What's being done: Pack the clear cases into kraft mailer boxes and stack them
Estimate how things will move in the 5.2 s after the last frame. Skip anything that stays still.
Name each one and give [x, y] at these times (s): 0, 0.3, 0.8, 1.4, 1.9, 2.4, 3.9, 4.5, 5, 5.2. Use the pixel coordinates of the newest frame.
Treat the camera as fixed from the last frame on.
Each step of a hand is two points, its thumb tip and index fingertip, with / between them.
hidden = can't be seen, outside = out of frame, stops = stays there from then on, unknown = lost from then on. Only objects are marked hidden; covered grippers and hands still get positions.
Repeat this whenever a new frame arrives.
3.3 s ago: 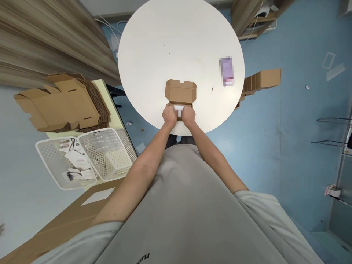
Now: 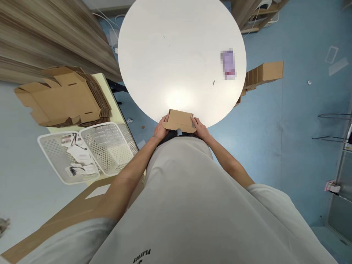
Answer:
kraft mailer box: [180, 122] [182, 116] [186, 112] [186, 112] [185, 111] [187, 111] [186, 111] [197, 108] [223, 121] [235, 123]
left hand: [174, 127]/[171, 114] [174, 122]/[174, 110] [180, 114]/[175, 111] [177, 112]/[175, 108] [175, 111]/[176, 111] [176, 112]/[176, 107] [176, 112]/[173, 109] [187, 116]/[186, 112] [212, 127]/[210, 126] [223, 128]/[222, 127]
right hand: [191, 129]/[190, 116] [192, 125]/[192, 111] [194, 112]/[196, 109] [195, 112]/[198, 111] [198, 110]/[196, 112] [200, 113]/[198, 115] [198, 113]/[198, 113] [210, 114]/[207, 111] [237, 124]/[232, 121] [249, 126]/[242, 125]

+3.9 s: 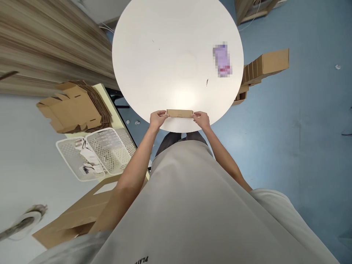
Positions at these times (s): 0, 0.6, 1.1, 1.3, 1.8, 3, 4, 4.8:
kraft mailer box: [180, 114] [189, 111] [218, 125] [231, 127] [267, 103] [277, 55] [273, 57] [275, 56]
left hand: [169, 115]/[166, 113] [179, 120]/[177, 116] [205, 130]/[203, 129] [216, 130]/[215, 129] [248, 110]/[247, 108] [261, 70]/[259, 67] [256, 70]/[255, 67] [264, 63]/[261, 64]
right hand: [192, 115]/[193, 115] [203, 116]/[201, 112] [230, 126]/[227, 122] [245, 127]/[239, 126] [274, 112]/[270, 111] [286, 61]/[281, 63] [282, 61]/[276, 64] [285, 58]/[278, 59]

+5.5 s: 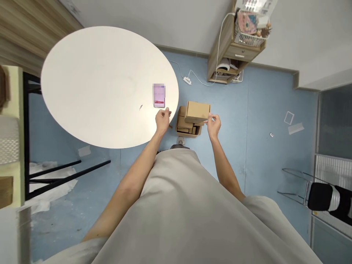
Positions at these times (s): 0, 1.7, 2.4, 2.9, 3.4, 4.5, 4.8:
right hand: [209, 113]/[208, 116] outside outside outside outside outside outside

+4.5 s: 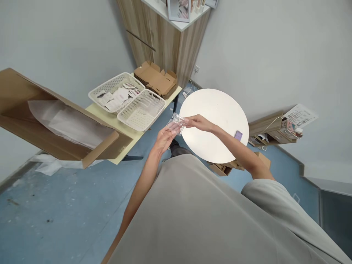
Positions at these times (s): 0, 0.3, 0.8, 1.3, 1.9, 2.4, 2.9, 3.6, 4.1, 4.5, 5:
clear hinged plastic case: [177, 124] [178, 116] [185, 110] [188, 112] [188, 118] hidden hidden hidden hidden hidden hidden
white card of press-on nails: hidden hidden hidden hidden hidden hidden hidden [139, 86] [166, 110] [183, 116] [184, 119]
left hand: [176, 131]/[177, 122] [178, 133]/[179, 117] [183, 127]/[184, 111] [183, 124]/[181, 114] [166, 107]/[164, 104] [145, 95]/[143, 96] [133, 98]/[132, 102] [139, 95]/[140, 98] [165, 108]/[168, 112] [181, 116]/[184, 119] unknown
right hand: [183, 120]/[178, 122] [189, 98]/[182, 110] [189, 103]/[186, 109] [188, 114]/[190, 117] [188, 121]/[191, 122] [161, 94]/[162, 95] unknown

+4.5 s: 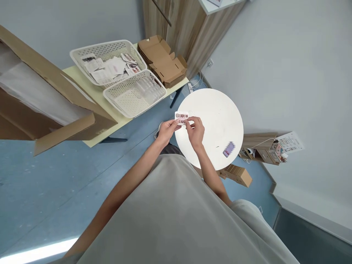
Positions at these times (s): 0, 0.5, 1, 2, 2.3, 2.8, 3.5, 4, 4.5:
white card of press-on nails: [181, 118] [182, 122] [184, 125] [175, 119] [172, 117] [182, 117] [182, 125] stops
right hand: [187, 119]/[186, 120] [183, 123]/[184, 122] [190, 120]/[188, 122] [175, 118]/[176, 120] [177, 115]/[176, 120] [186, 114]/[184, 119] [185, 122]/[185, 126] [189, 122]/[188, 124] [192, 124]/[189, 126]

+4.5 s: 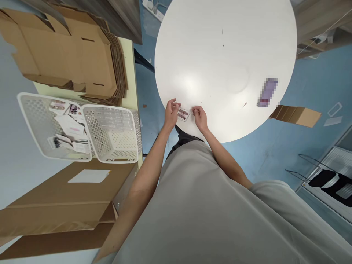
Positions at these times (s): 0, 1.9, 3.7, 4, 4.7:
clear hinged plastic case: [183, 114] [177, 87] hidden hidden [178, 86]
white card of press-on nails: [183, 114] [179, 85] hidden hidden [178, 86]
white foam wrapping sheet: hidden hidden [61, 210] [71, 218] [52, 230]
left hand: [180, 104]/[178, 98] [177, 98]/[170, 95] [113, 218]/[95, 219] [104, 224]/[89, 221] [91, 238]/[67, 196]
right hand: [193, 106]/[191, 109] [183, 90]/[185, 96] [92, 213]/[88, 204] [65, 227]/[72, 220] outside/[43, 217]

